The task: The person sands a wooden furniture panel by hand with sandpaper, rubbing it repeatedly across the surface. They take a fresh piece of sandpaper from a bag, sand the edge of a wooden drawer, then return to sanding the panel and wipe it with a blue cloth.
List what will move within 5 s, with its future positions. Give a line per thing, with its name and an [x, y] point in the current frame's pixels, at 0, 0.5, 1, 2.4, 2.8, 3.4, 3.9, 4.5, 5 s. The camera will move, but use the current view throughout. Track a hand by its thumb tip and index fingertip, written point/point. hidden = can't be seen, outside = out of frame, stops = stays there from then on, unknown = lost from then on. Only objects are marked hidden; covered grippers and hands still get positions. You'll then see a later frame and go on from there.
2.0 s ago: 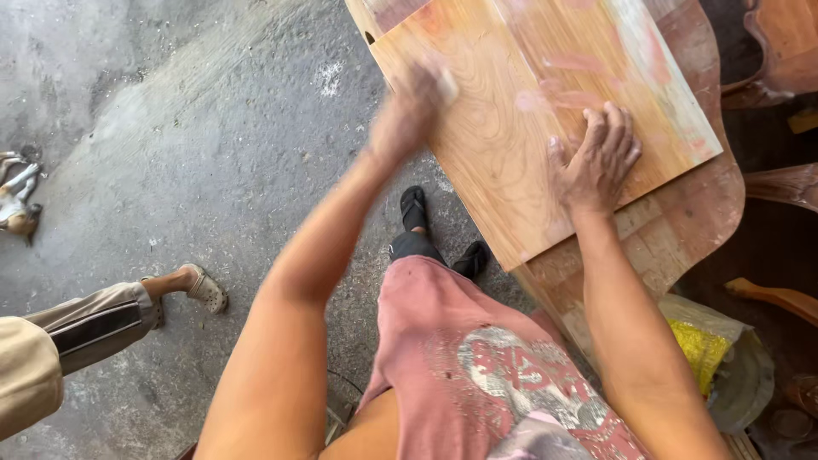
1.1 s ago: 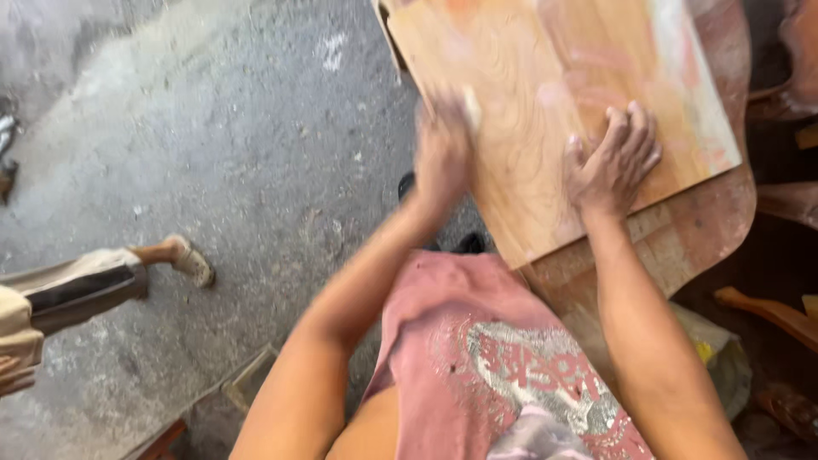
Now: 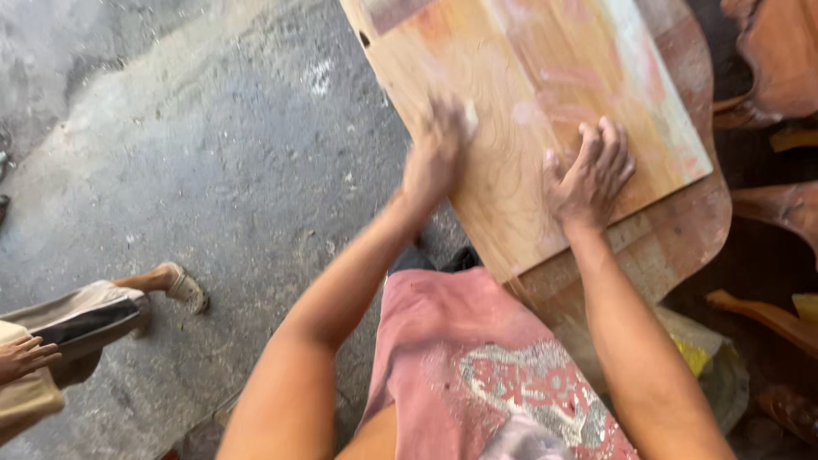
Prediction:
small folded piece of sandpaper: [468, 118] [445, 52] [490, 127] [528, 121] [500, 54] [549, 143] outside [562, 112] [513, 6]
left hand: [447, 136]/[453, 97] [446, 90]/[456, 47] [462, 99]/[460, 62] [512, 112]/[541, 85] [494, 73]/[511, 35] [499, 66]/[512, 27] [509, 31]/outside [528, 89]/[544, 60] [510, 50]/[516, 15]
right hand: [549, 156]/[587, 127] [562, 156]/[600, 129] [562, 158]/[600, 128] [577, 153]/[619, 122] [578, 154]/[618, 122] [585, 150]/[627, 118] [592, 152]/[628, 122] stops

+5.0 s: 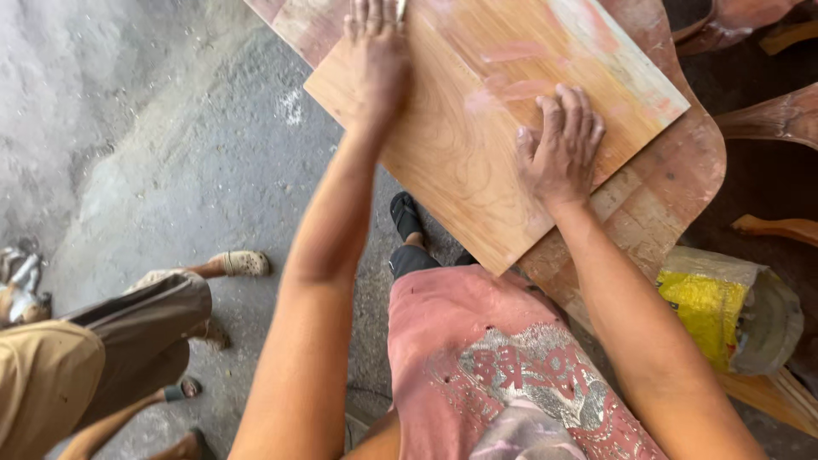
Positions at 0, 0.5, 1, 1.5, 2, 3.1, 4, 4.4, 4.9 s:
small folded piece of sandpaper: [401, 9] [458, 121] [490, 152] [457, 146] [259, 50] [427, 140] [421, 94] [418, 85] [442, 110]
left hand: [412, 52]/[408, 17] [438, 135]/[440, 98] [463, 171]/[478, 146] [437, 157]/[447, 128] [247, 63]/[251, 58] [379, 63]/[375, 2] [376, 40]/outside [379, 40]/outside [383, 39]/[407, 9]
right hand: [524, 130]/[546, 97] [521, 133]/[542, 98] [525, 127]/[536, 100] [512, 115]/[525, 96] [528, 128]/[564, 109] [427, 145]/[432, 126] [416, 138]/[419, 109] [411, 115]/[416, 88] [429, 124]/[448, 101]

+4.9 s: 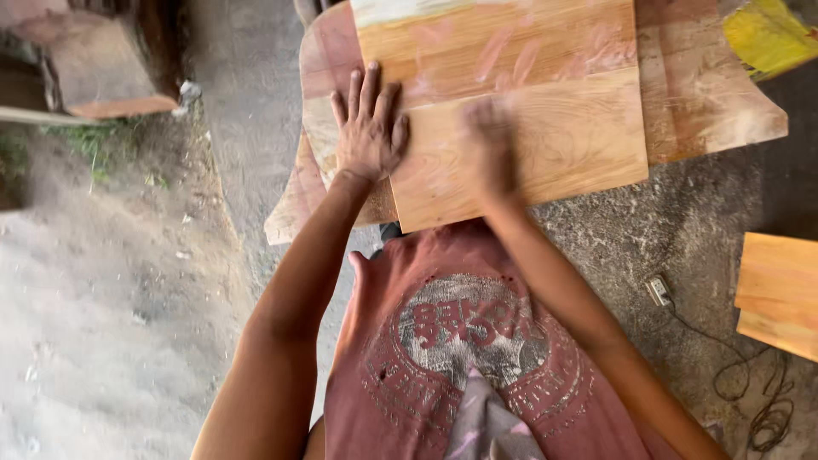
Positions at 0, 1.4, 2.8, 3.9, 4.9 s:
small folded piece of sandpaper: [483, 112] [531, 111] [581, 81] hidden hidden
left hand: [402, 121]/[392, 87] [410, 121]/[398, 85] [415, 103]/[392, 61] stops
right hand: [484, 131]/[481, 103] [499, 133]/[493, 118] [584, 81]/[583, 63] unknown

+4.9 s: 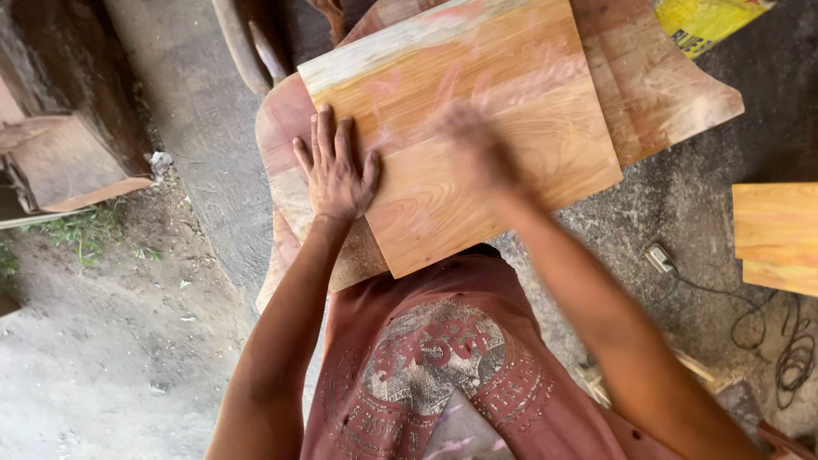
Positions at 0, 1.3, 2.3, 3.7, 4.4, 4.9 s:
small folded piece of sandpaper: hidden hidden [495, 196] [536, 250] [465, 278] [447, 224]
square light wooden panel: [460, 121] [460, 121] [466, 130] [503, 147] stops
left hand: [373, 152]/[344, 117] [376, 151]/[348, 113] [358, 105]/[320, 66] [530, 260]/[535, 237] [465, 298]/[461, 273] [447, 237]/[439, 211]

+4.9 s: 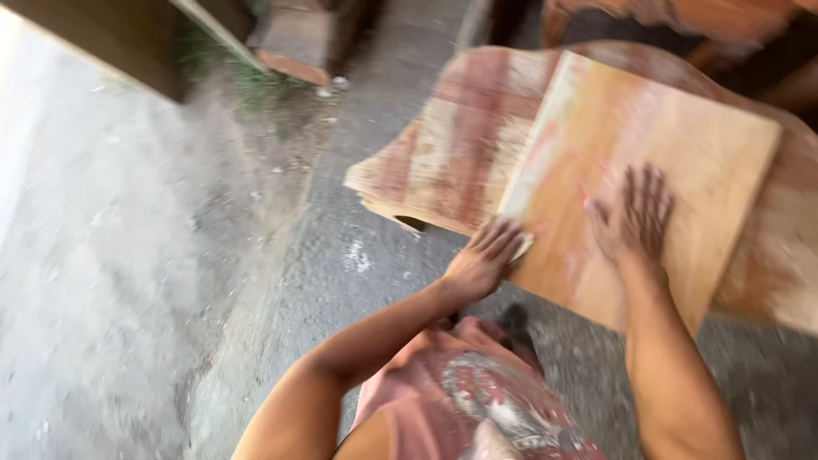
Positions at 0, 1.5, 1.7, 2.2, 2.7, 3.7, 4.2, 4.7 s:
small folded piece of sandpaper: [520, 245] [536, 167] [545, 149] [551, 143] [518, 208] [571, 71] [544, 151] [543, 152]
left hand: [512, 256]/[522, 230] [527, 181]/[535, 153] [534, 173]/[542, 149] [530, 185]/[538, 159] [517, 206]/[527, 180] [559, 103]/[562, 78] [543, 148]/[553, 126] [531, 149]/[548, 126]
right hand: [587, 192]/[629, 161] [572, 205]/[611, 173] [570, 206]/[609, 172] [572, 208]/[610, 176] [570, 214]/[610, 180] stops

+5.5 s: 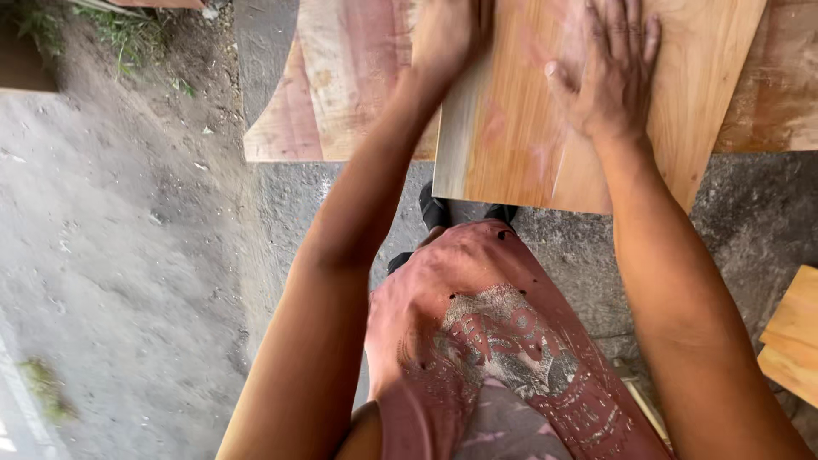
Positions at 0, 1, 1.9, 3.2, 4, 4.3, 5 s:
small folded piece of sandpaper: hidden [510, 165] [529, 2] [471, 90] [519, 80] [607, 159] outside
left hand: outside [489, 155]/[494, 158] [429, 77]/[416, 66] [432, 77]/[412, 60] [451, 76]/[413, 56] [434, 97]/[404, 64] outside
right hand: [551, 63]/[592, 2] [531, 176]/[504, 154] [517, 105]/[508, 88] [477, 41]/[467, 24] [499, 132]/[481, 121] [597, 185]/[596, 174] outside

